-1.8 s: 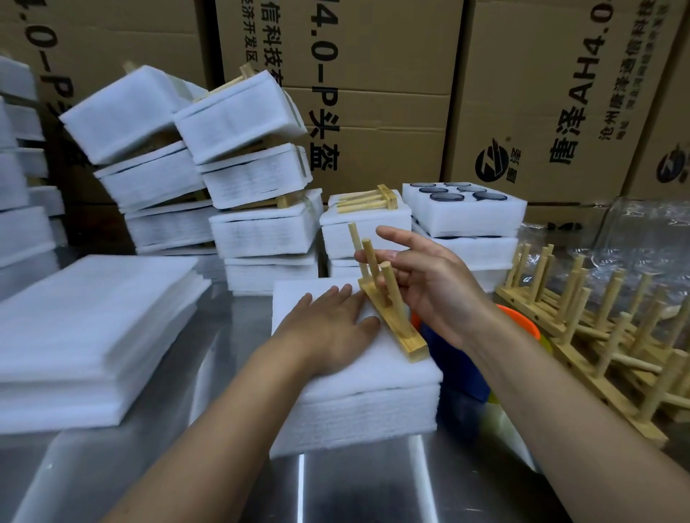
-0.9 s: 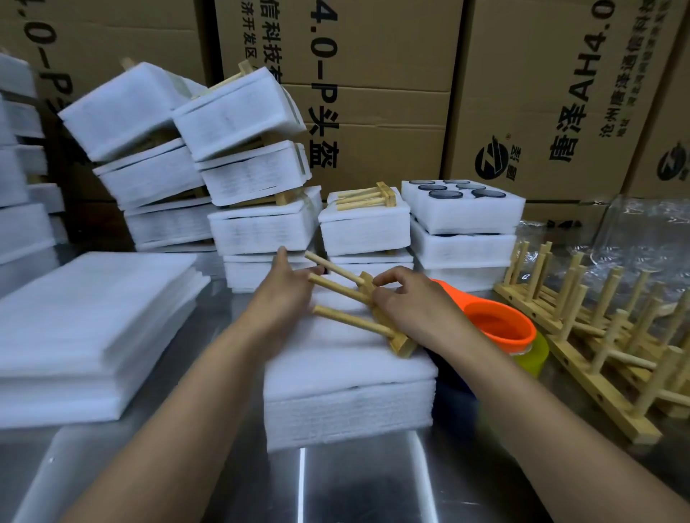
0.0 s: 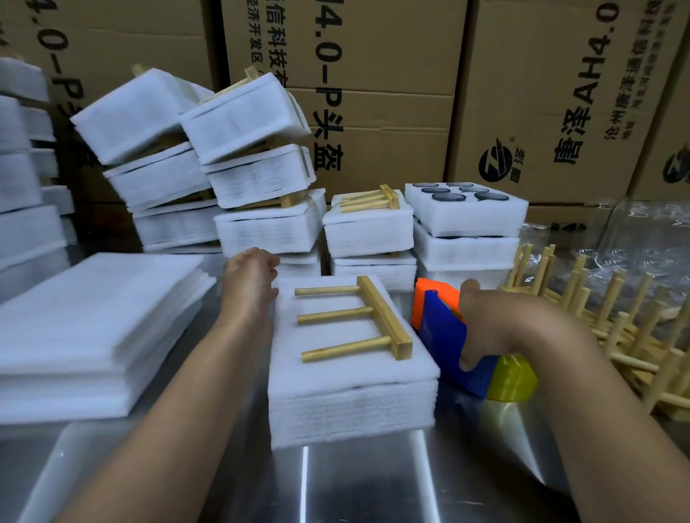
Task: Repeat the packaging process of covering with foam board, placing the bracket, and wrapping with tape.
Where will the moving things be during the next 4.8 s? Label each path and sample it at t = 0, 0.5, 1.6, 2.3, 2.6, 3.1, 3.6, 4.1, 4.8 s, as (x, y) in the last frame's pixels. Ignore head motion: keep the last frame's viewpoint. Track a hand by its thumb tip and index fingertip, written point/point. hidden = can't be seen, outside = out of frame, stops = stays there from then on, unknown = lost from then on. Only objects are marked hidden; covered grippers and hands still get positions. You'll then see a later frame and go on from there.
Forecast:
blue and orange tape dispenser: (469, 345) (454, 258) (387, 246) (377, 249) (391, 252) (395, 258) (395, 260) (397, 258) (419, 245)
left hand: (264, 259)/(277, 255) (280, 240)/(287, 240) (313, 243)/(321, 252) (320, 253)/(325, 259) (316, 254)/(326, 258) (323, 253)/(327, 264) (326, 257)/(329, 269) (313, 259)/(318, 269) (300, 247)/(310, 256)
right hand: (457, 363)/(470, 296) (460, 232)/(456, 225) (441, 210)/(423, 205) (466, 233)/(412, 200) (436, 272)/(437, 194) (436, 266)/(441, 203) (435, 266)/(444, 201) (438, 266)/(446, 202) (462, 269)/(472, 184)

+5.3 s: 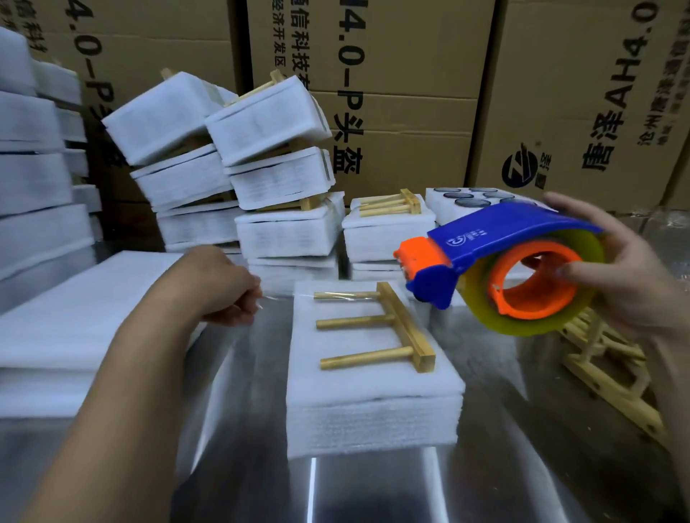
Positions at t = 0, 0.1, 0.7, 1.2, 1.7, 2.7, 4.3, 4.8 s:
wooden three-peg bracket: (385, 322) (385, 322) (385, 322) (385, 322) (385, 322) (385, 322) hidden (330, 315)
white foam block with cover: (370, 377) (370, 377) (370, 377) (370, 377) (370, 377) (370, 377) hidden (296, 360)
blue and orange tape dispenser: (507, 264) (496, 268) (470, 295) (465, 307) (464, 310) (465, 314) (415, 320) (413, 315)
left hand: (253, 277)/(256, 298) (244, 287)/(246, 306) (245, 347)/(244, 358) (288, 362)/(279, 366) (387, 277)/(381, 268) (276, 361)/(260, 369) unknown
right hand: (557, 285)/(561, 202) (532, 283)/(527, 210) (508, 313)/(490, 246) (505, 332)/(482, 260) (505, 337)/(480, 263) (503, 344)/(477, 268) (440, 354)/(436, 287) (441, 344)/(436, 273)

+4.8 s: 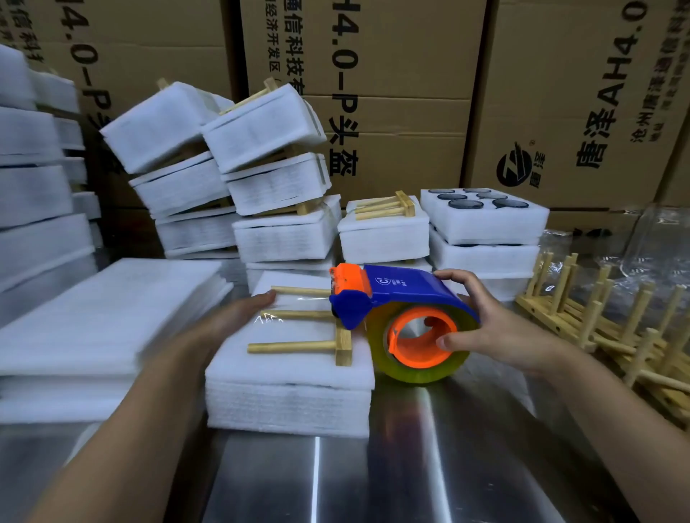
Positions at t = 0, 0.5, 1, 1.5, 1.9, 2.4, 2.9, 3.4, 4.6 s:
wooden three-peg bracket: (321, 318) (321, 318) (321, 318) (321, 318) (321, 318) (321, 318) (321, 318) (327, 315) (312, 300)
white foam block with cover: (292, 363) (292, 363) (292, 363) (292, 363) (292, 363) (292, 363) (292, 363) (298, 355) (296, 348)
blue and orange tape dispenser: (408, 317) (503, 299) (499, 325) (521, 312) (494, 337) (445, 341) (443, 342) (446, 338) (477, 317)
right hand: (434, 345)/(429, 275) (542, 312)/(511, 241) (532, 345)/(505, 269) (568, 338)/(527, 252) (527, 339)/(484, 279) (470, 335)/(425, 289) (443, 337)/(421, 289) (436, 318)/(429, 291) (474, 319)/(478, 280)

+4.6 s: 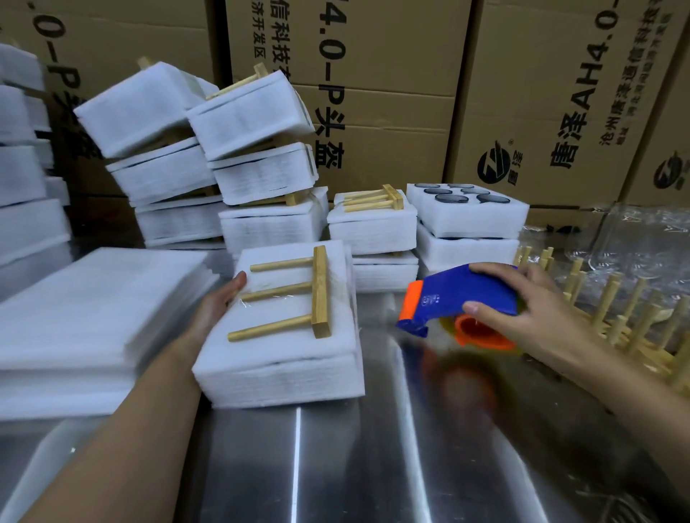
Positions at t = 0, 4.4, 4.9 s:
wooden three-peg bracket: (302, 291) (356, 281) (429, 225)
white foam block with cover: (285, 340) (341, 323) (398, 272)
blue and orange tape dispenser: (466, 305) (483, 332) (483, 332)
left hand: (240, 278)/(246, 288) (301, 284)/(330, 296) (271, 270)/(320, 284)
right hand: (463, 307)/(466, 270) (385, 342)/(384, 295) (472, 284)/(456, 291)

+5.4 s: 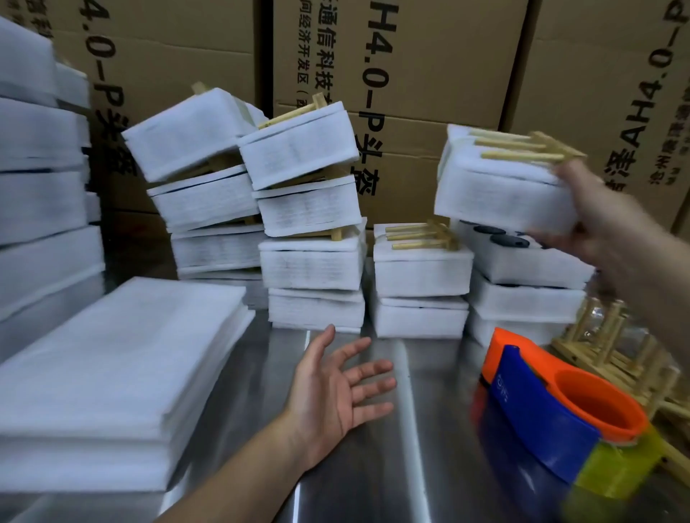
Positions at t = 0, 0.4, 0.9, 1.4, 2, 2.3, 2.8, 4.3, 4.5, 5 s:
wooden three-peg bracket: (534, 149) (433, 184) (428, 187) stops
white foam block with cover: (505, 185) (430, 217) stops
white foam tray with six dark cups: (523, 257) (523, 257) (523, 257) (528, 244) (654, 314) (472, 390) (434, 443) (451, 475) stops
thin white foam sheet: hidden hidden hidden hidden hidden hidden hidden (226, 305) (193, 312) (340, 317)
left hand: (339, 326)/(382, 340) (343, 329)/(385, 342) (347, 329)/(388, 344) (348, 331)/(387, 346) (353, 340)/(383, 350) (323, 332)/(343, 326) (341, 347)/(327, 325) (263, 325)/(238, 287) (195, 355)/(179, 336) (356, 350)/(362, 272)
right hand: (546, 161)/(549, 178) (448, 188)/(473, 201) (520, 203)/(514, 211) (537, 268)/(533, 241) (600, 370)/(588, 298) (483, 511)/(455, 420) outside/(371, 424) (352, 415)/(336, 372) (351, 416)/(336, 373) (396, 335)/(413, 344)

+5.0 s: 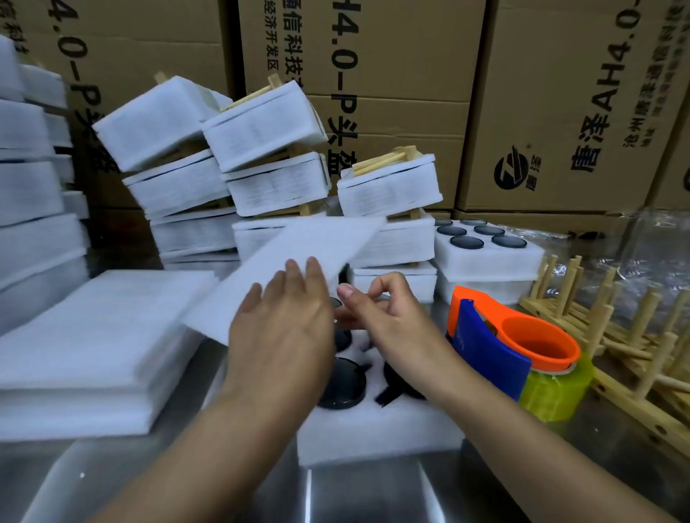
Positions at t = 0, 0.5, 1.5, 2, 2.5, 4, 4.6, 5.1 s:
thin white foam sheet: (286, 270) (365, 284) (371, 351) (378, 361) stops
wooden three-peg bracket: hidden hidden hidden hidden (667, 397) (446, 317) (421, 323) (401, 326)
left hand: (306, 301)/(309, 232) (305, 258)/(324, 244) (318, 328)/(321, 323) (401, 284)/(390, 286) (388, 299)/(384, 289) (390, 311)/(378, 289) (393, 310)/(384, 286) (328, 279)/(336, 263)
right hand: (337, 283)/(360, 294) (419, 288)/(409, 268) (390, 322)/(382, 299) (355, 340)/(355, 298) (380, 339)/(365, 317) (436, 229)/(425, 239) (411, 294)/(401, 291) (400, 300)/(387, 291)

